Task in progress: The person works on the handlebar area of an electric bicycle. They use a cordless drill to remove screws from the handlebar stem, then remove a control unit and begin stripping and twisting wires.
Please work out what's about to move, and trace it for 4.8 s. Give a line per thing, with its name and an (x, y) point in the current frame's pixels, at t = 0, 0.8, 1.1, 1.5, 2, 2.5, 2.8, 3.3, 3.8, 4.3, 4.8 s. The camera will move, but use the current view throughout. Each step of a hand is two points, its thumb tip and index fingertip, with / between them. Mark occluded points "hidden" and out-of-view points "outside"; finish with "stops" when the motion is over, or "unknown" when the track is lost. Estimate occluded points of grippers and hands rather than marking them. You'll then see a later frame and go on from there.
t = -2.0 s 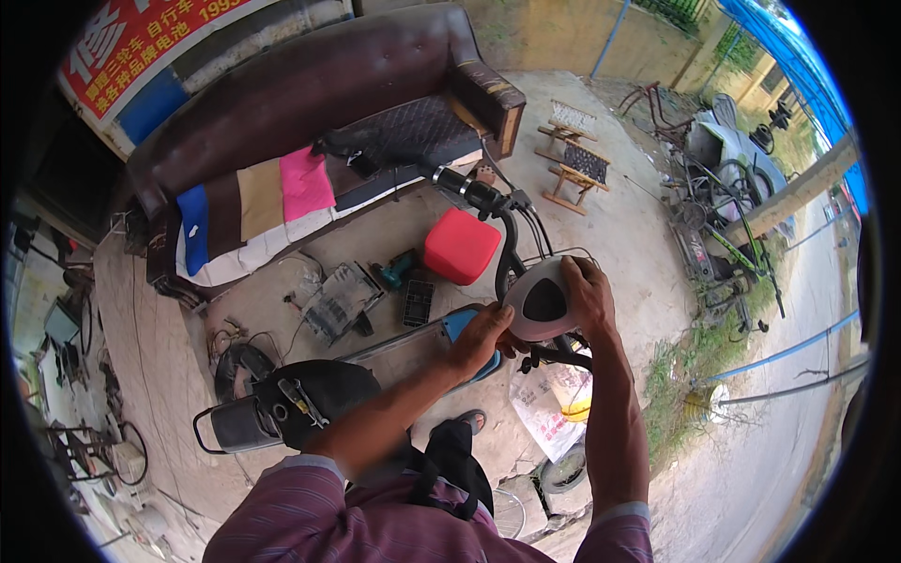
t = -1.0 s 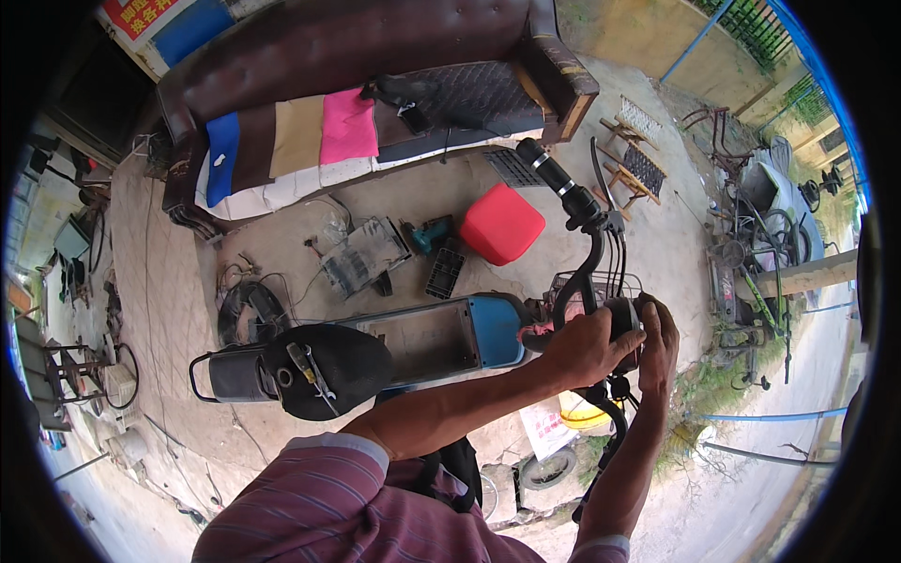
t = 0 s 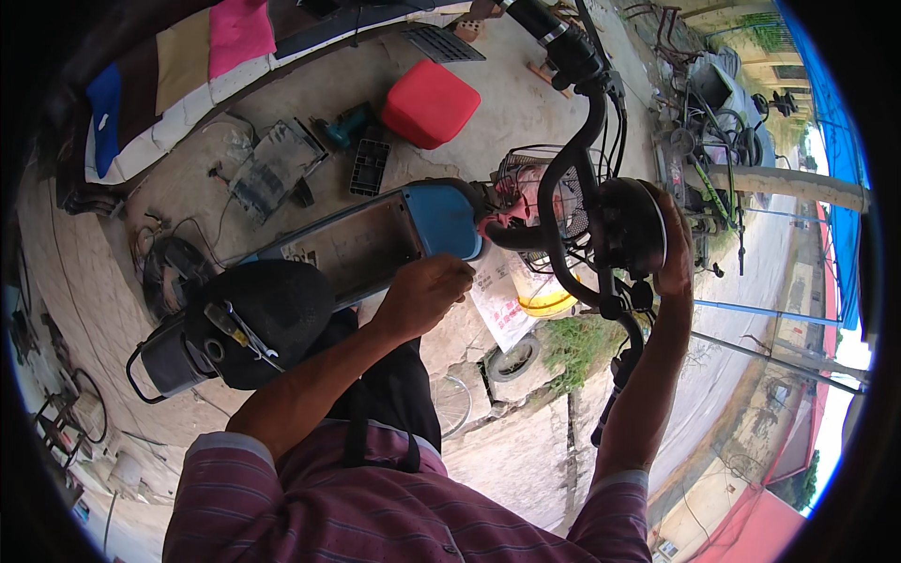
round black and silver control unit: (632, 228) (646, 220) (645, 210) (634, 200) (634, 194) (628, 197) (626, 195) (592, 290) stops
bunch of hand tools (screwdriver and wrenches): (242, 332) (242, 332) (242, 332) (242, 332) (242, 332) (242, 332) (242, 332) (248, 336) stops
left hand: (467, 278)/(469, 283) (265, 367)/(267, 373) (268, 371)/(270, 375) (259, 371)/(261, 375) (268, 336)/(260, 342) (245, 351)/(240, 357) (246, 351)/(238, 355) (241, 316)/(211, 298) (254, 316)/(227, 294) (249, 325)/(229, 307) (252, 329)/(234, 309)
right hand: (673, 200)/(636, 185) (666, 234)/(675, 191) (664, 224)/(671, 187) (663, 195)/(662, 166) (670, 179)/(661, 161) (664, 173)/(647, 169) (665, 170)/(652, 162) (607, 266)/(615, 213) (356, 273)/(360, 252) (364, 246)/(368, 246) (353, 268)/(357, 265)

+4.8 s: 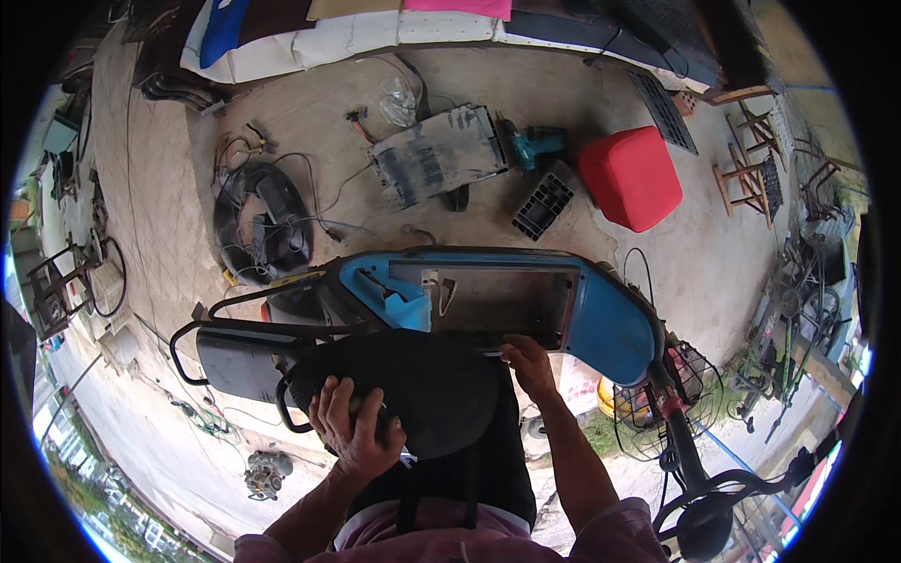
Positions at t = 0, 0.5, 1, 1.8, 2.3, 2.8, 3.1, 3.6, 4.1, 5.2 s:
bunch of hand tools (screwdriver and wrenches): (390, 434) (376, 433) (341, 426) (284, 413) (344, 425) (366, 388) (564, 322) (504, 321) (498, 291) (498, 291)
left hand: (393, 420)/(376, 390) (400, 440)/(366, 403) (370, 434)/(361, 410) (302, 419)/(290, 366) (349, 432)/(333, 410) (402, 404)/(388, 383) (554, 358)/(555, 299) (561, 391)/(565, 349) (521, 250)/(504, 236) (522, 239)/(505, 233)
right hand: (507, 347)/(506, 337) (430, 374)/(438, 346) (421, 362)/(430, 341) (423, 360)/(428, 342) (415, 366)/(421, 350) (441, 402)/(418, 343) (589, 302)/(554, 277) (517, 298)/(506, 300) (512, 291)/(516, 295) (516, 170)/(536, 167)

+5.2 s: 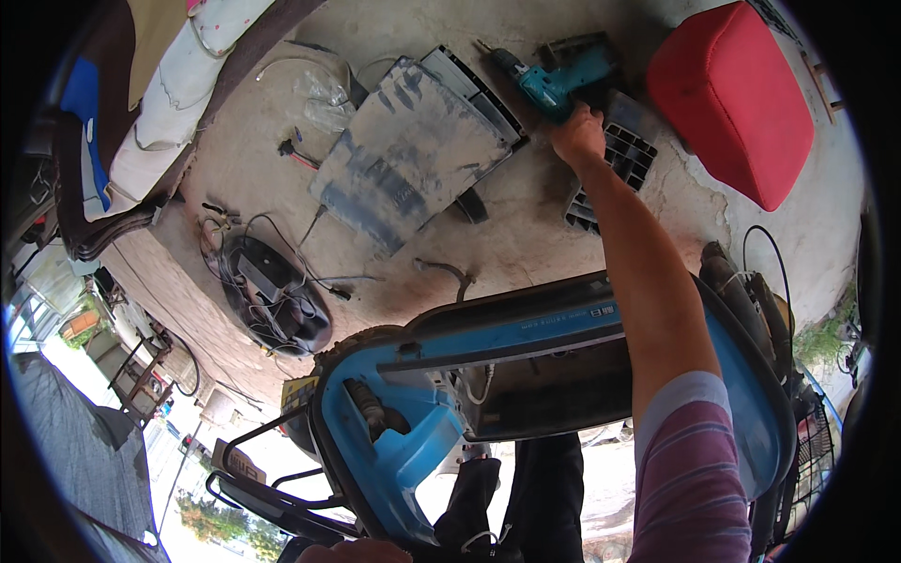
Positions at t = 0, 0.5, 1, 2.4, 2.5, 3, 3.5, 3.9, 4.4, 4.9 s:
teal cordless drill: (550, 84) (549, 70) (700, 175) hidden hidden hidden hidden hidden hidden hidden
left hand: outside outside outside/(511, 539) unknown
right hand: (546, 124)/(578, 108) (545, 95)/(564, 102) (682, 188)/(656, 187) outside outside outside outside unknown

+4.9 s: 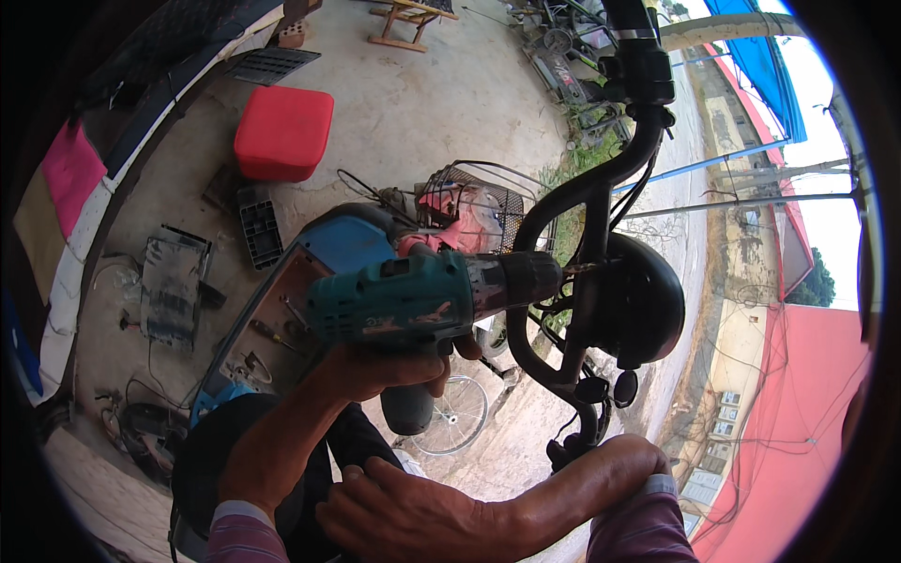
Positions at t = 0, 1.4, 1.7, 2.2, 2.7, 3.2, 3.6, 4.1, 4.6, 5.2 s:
teal cordless drill: (408, 298) (403, 279) (402, 279) (401, 275) (399, 273) (397, 279) (380, 347) (404, 365) stops
left hand: (440, 365)/(461, 316) (438, 357)/(450, 323) (437, 355)/(449, 316) (432, 355)/(448, 316) (429, 355)/(442, 317) (425, 358)/(443, 305) (406, 415)/(427, 362) (433, 425)/(450, 394) (434, 420)/(450, 392) (433, 418)/(445, 391)
right hand: (363, 540)/(358, 513) (358, 540)/(350, 519) (361, 542)/(347, 516) (362, 542)/(348, 512) (364, 546)/(347, 515) (363, 539)/(353, 511) (360, 541)/(349, 516) (354, 537)/(341, 515) (345, 534)/(319, 505) (350, 536)/(332, 514)

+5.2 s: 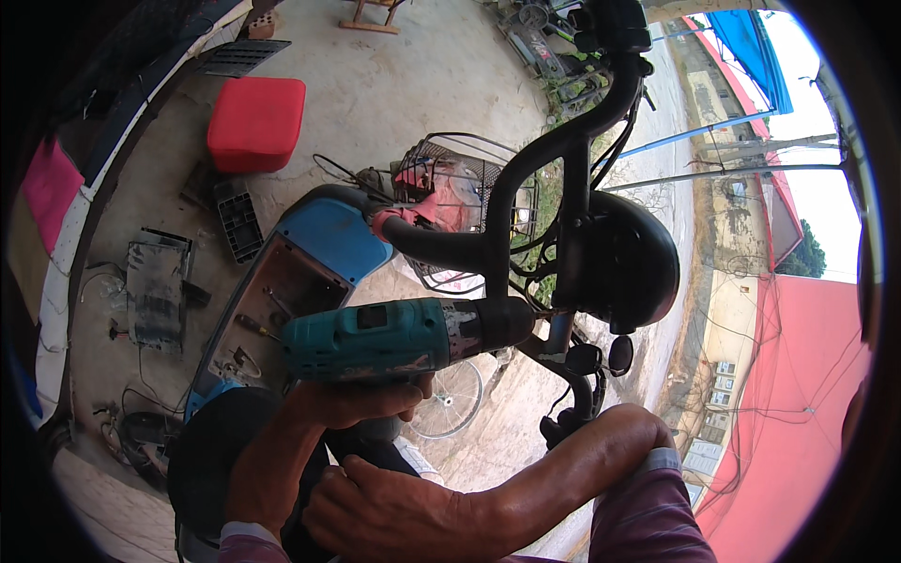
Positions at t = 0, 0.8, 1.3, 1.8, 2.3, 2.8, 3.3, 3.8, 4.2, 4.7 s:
round black and silver control unit: (628, 260) (628, 260) (628, 260) (628, 260) (628, 260) (628, 260) (591, 246) (572, 246) (594, 257) (595, 247)
teal cordless drill: (383, 338) (377, 332) (373, 347) (186, 522) (230, 500) outside stops
left hand: (417, 399)/(428, 370) (412, 398)/(422, 361) (408, 405)/(423, 362) (230, 528)/(158, 474) (245, 525)/(198, 497) (272, 476)/(258, 458) (517, 223)/(517, 206) (525, 238)/(533, 219) (535, 236)/(538, 223) (535, 281)/(548, 254)
right hand: (341, 529)/(321, 507) (336, 527)/(316, 503) (349, 522)/(339, 499) (364, 517)/(313, 499) (347, 477)/(313, 447) (510, 511)/(562, 468) (581, 284)/(606, 193) (578, 285)/(605, 194) (583, 286)/(606, 203) (587, 271)/(604, 194)

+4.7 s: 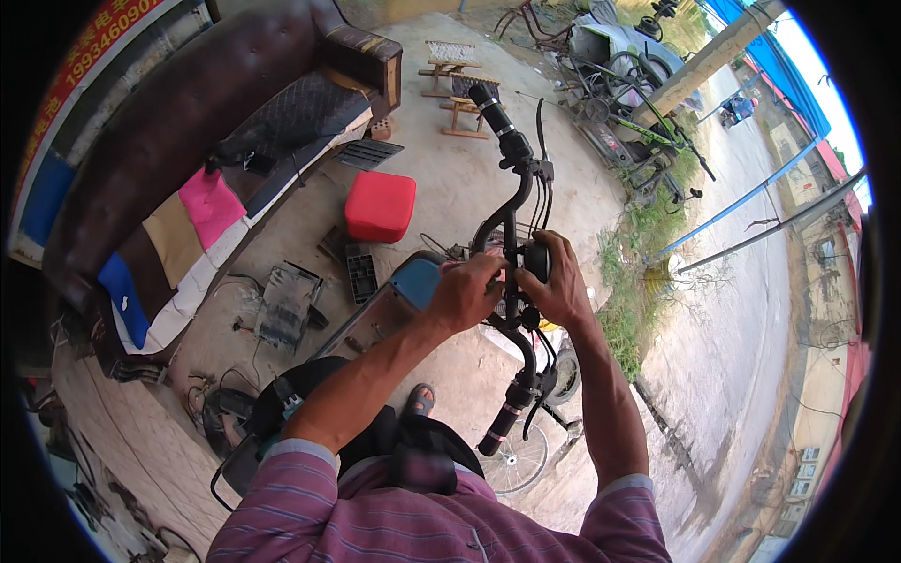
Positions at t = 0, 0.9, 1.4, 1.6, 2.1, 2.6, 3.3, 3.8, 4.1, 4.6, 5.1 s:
left hand: (501, 283)/(505, 267) (513, 304)/(513, 290) (501, 303)/(500, 294) (501, 303)/(500, 293) (496, 304)/(500, 292) (489, 305)/(496, 288) (494, 260)/(498, 250) (489, 264)/(491, 257) (486, 266)/(493, 256) (503, 263)/(508, 255) (500, 268)/(498, 259)
right hand: (523, 272)/(542, 234) (526, 274)/(539, 234) (528, 276)/(538, 237) (531, 279)/(538, 238) (531, 288)/(540, 244) stops

